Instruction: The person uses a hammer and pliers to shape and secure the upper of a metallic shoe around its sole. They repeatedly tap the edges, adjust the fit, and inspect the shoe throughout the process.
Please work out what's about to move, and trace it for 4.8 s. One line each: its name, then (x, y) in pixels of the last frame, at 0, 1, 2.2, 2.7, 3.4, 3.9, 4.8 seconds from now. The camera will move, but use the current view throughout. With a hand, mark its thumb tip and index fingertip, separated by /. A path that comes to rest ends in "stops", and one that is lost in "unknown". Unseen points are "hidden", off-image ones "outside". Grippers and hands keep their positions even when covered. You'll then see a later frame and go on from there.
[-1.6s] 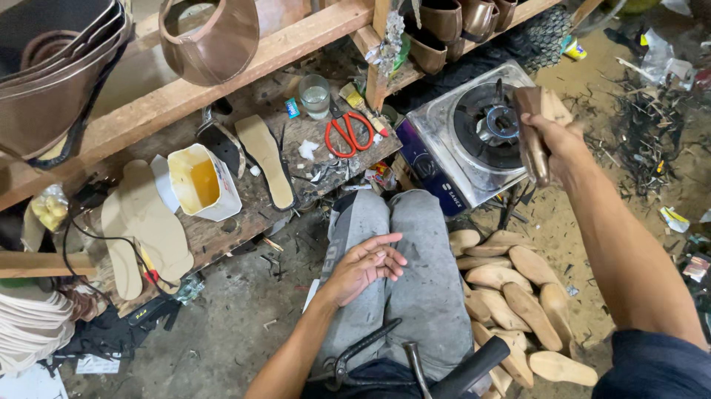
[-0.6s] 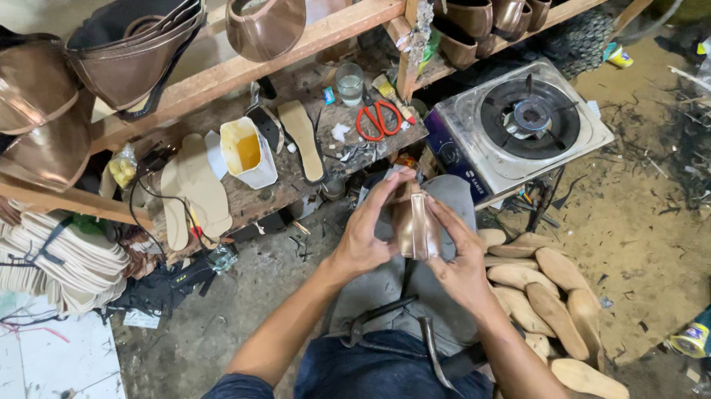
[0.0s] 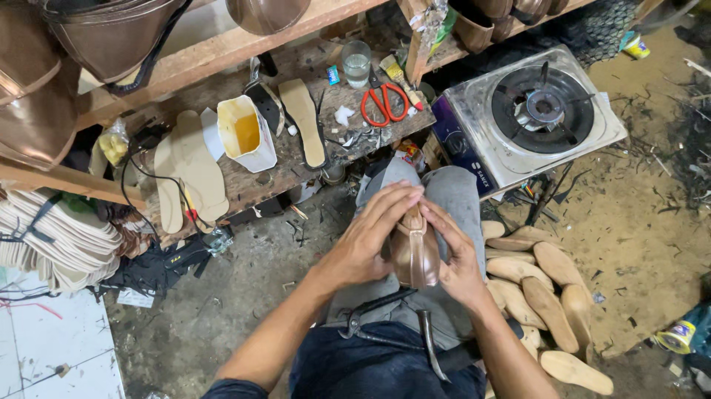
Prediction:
metallic bronze shoe on a wooden last: (414, 249) (395, 191) (411, 257) (411, 260) (412, 257) (416, 254) (408, 262)
black metal pliers: (367, 317) (355, 325) (447, 261) (445, 254) (468, 227) (454, 289) (488, 258)
left hand: (412, 259)/(416, 195) (383, 102)/(389, 132) (434, 191)/(441, 219) (432, 188)/(438, 213) (428, 186)/(438, 211) (443, 255)/(422, 189) (421, 225)/(423, 211)
right hand: (418, 250)/(425, 208) (363, 327)/(367, 302) (434, 273)/(438, 277) (432, 277)/(436, 274) (438, 241)/(459, 238) (437, 310)/(447, 306) (470, 275)/(471, 272)

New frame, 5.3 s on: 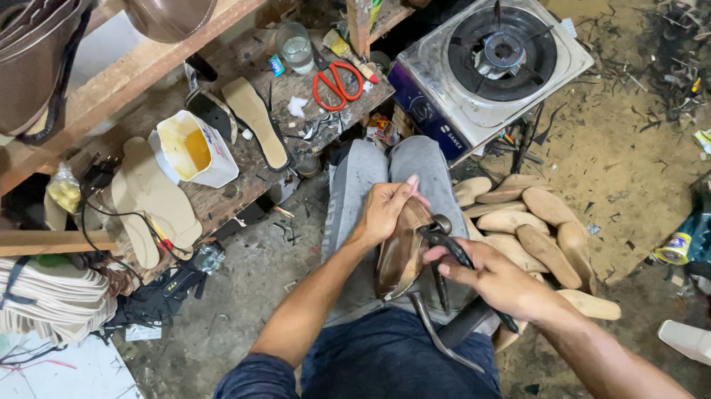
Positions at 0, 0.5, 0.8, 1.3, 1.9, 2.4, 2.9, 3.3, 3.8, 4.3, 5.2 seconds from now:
metallic bronze shoe on a wooden last: (401, 249) (403, 246) (405, 247) (405, 245) (406, 247) (407, 246) (405, 247) (407, 247) (403, 247) (398, 238) (382, 174)
black metal pliers: (447, 249) (442, 215) (442, 217) (431, 207) (435, 211) (442, 210) (440, 208) (437, 210) (447, 214) (431, 214) (405, 205)
left hand: (412, 180)/(424, 202) (413, 169)/(421, 189) (414, 168)/(418, 187) (413, 166)/(419, 184) (416, 172)/(423, 190) (414, 170)/(421, 189) (409, 169)/(417, 187) (413, 171)/(423, 191) (408, 169)/(422, 190) (396, 154)/(417, 175) (360, 119)/(382, 157)
right hand: (440, 269)/(430, 262) (466, 237)/(460, 223) (468, 232)/(469, 227) (474, 233)/(458, 213) (469, 233)/(459, 221) (479, 226)/(470, 215) (469, 223)/(460, 212) (464, 234)/(461, 222) (452, 234)/(458, 229) (439, 234)/(444, 224) (438, 241)/(433, 220)

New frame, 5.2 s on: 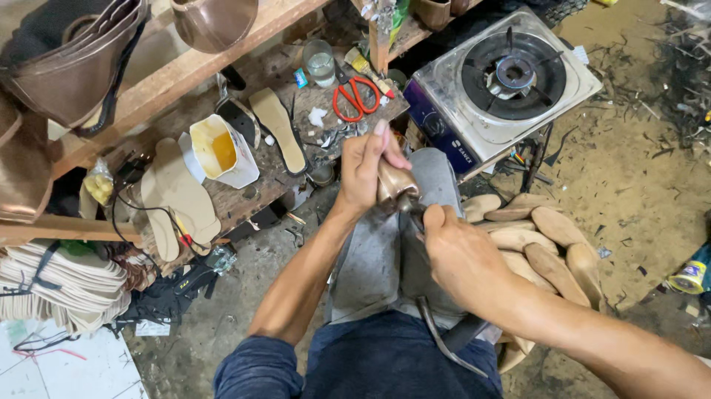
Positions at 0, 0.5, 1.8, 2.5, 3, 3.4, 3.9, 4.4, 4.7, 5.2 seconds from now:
metallic bronze shoe on a wooden last: (394, 181) (378, 196) (364, 208) (362, 209) (365, 211) (365, 203) (419, 197) (425, 197) (410, 198) (428, 196)
black metal pliers: (414, 213) (399, 224) (374, 242) (371, 244) (372, 246) (389, 331) (409, 307) stops
cobbler's hammer with black handle: (458, 336) (458, 336) (458, 336) (458, 336) (458, 336) (458, 336) (492, 334) (520, 272) (475, 244) (400, 211)
left hand: (376, 128)/(394, 165) (343, 144)/(364, 180) (311, 174)/(332, 204) (304, 176)/(323, 205) (311, 176)/(328, 208) (285, 157)/(303, 181) (346, 158)/(359, 173) (350, 159)/(365, 174) stops
right hand: (444, 247)/(441, 227) (405, 245)/(418, 231) (388, 263)/(392, 251) (381, 264)/(382, 250) (383, 270)/(392, 256) (406, 338)/(405, 315) (515, 341)/(494, 320) (472, 262)/(453, 233) (428, 236)/(427, 234) (415, 228)/(418, 222)

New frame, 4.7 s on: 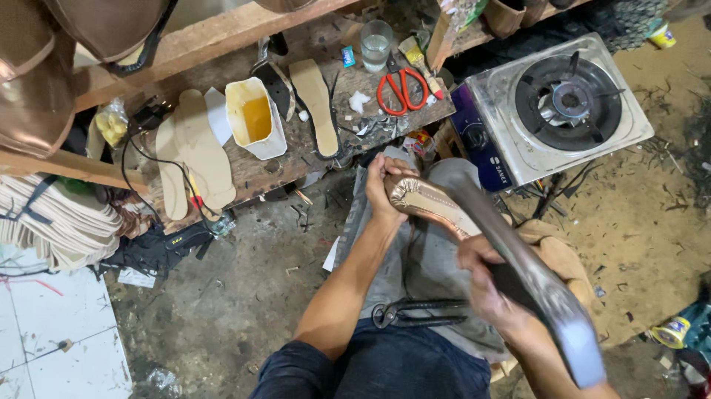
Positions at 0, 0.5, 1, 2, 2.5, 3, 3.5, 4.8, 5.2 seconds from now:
metallic bronze shoe on a wooden last: (433, 205) (452, 207) (441, 208) (423, 230) (425, 234) (422, 231) (421, 235) stops
cobbler's hammer with black handle: (528, 283) (442, 226) (482, 256) (675, 393) (569, 330) (464, 240) (470, 281) (494, 231) (470, 238)
left hand: (380, 155)/(392, 172) (380, 158)/(394, 175) (377, 154)/(391, 172) (448, 146)/(450, 171) (451, 150)/(451, 173) (451, 147)/(452, 170) (453, 149)/(453, 172) stops
right hand: (460, 255)/(459, 252) (442, 242)/(446, 236) (449, 250)/(453, 246) (572, 346)/(556, 299) (503, 281)/(507, 262) (459, 257)/(470, 243) (458, 259)/(467, 246) (471, 241)/(469, 252) (461, 247)/(476, 236)

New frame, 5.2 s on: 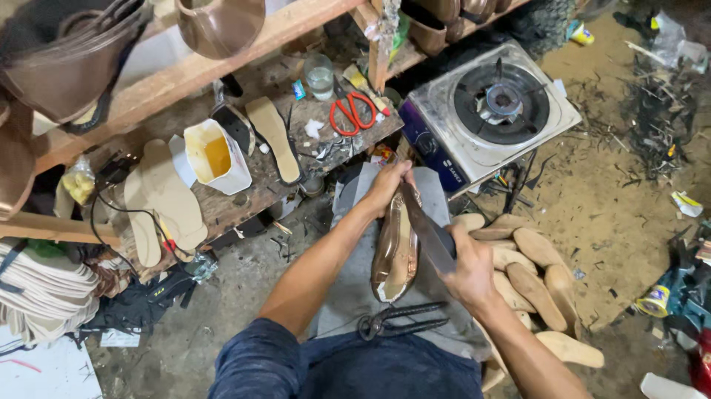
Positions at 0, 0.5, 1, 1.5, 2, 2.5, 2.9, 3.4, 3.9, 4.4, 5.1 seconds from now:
metallic bronze shoe on a wooden last: (396, 246) (394, 244) (415, 212) (413, 208) (407, 227) (433, 172) (415, 201) (410, 199) (413, 202) (411, 200) (410, 197)
cobbler's hammer with black handle: (435, 237) (418, 252) (471, 247) (511, 263) (510, 292) (534, 230) (578, 246) (551, 282) (460, 208) (514, 245) (455, 233)
left hand: (412, 161)/(416, 182) (403, 156)/(411, 178) (428, 239)/(422, 185) (428, 240)/(417, 179) (427, 260)/(403, 193) (436, 207)/(426, 148) (427, 216)/(414, 178) (422, 216)/(410, 180) (423, 224)/(404, 190) (422, 218)/(402, 185) (423, 216)/(401, 186)
right hand: (430, 248)/(442, 235) (422, 260)/(435, 251) (455, 267)/(460, 278) (483, 281)/(488, 273) (486, 302)/(494, 286) (497, 243)/(497, 238) (530, 255)/(522, 238) (482, 249)/(484, 238) (459, 225)/(471, 220) (466, 237)/(471, 228) (449, 241)/(459, 235)

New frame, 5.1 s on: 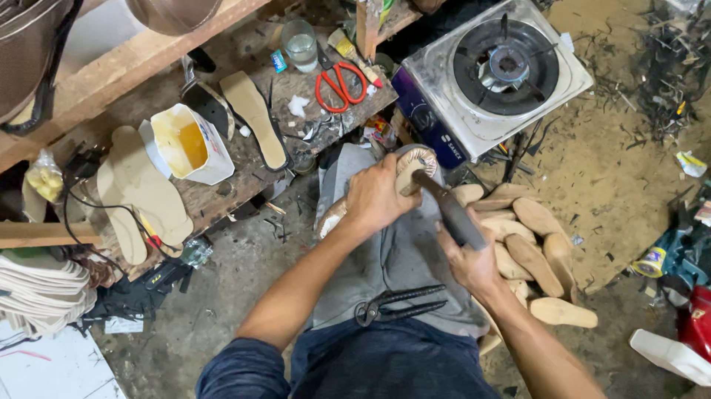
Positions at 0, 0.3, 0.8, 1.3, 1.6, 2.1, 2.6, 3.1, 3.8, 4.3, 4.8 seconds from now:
metallic bronze shoe on a wooden last: (407, 177) (405, 175) (409, 176) (411, 182) (414, 182) (412, 184) (427, 192) (420, 193) (415, 190) (407, 224) (398, 222)
cobbler's hammer with black handle: (455, 216) (491, 194) (462, 223) (508, 235) (506, 238) (450, 223) (478, 224) (492, 212) (442, 320) (446, 339) (446, 339)
left hand: (420, 198)/(396, 166) (417, 196)/(393, 164) (422, 198)/(397, 165) (421, 201)/(397, 170) (424, 206)/(401, 171) (422, 209)/(402, 167) (425, 222)/(436, 171) (421, 220)/(429, 171) (408, 221)/(408, 141) (399, 236)/(393, 163) (363, 186)/(406, 183)
right hand: (449, 225)/(459, 218) (487, 205)/(471, 218) (451, 235)/(465, 228) (465, 224)/(471, 216) (460, 218)/(462, 219) (439, 238)/(447, 228) (476, 241)/(487, 228) (484, 222)/(483, 237) (450, 278)/(460, 255) (392, 261)/(448, 170) (389, 290)/(429, 226)

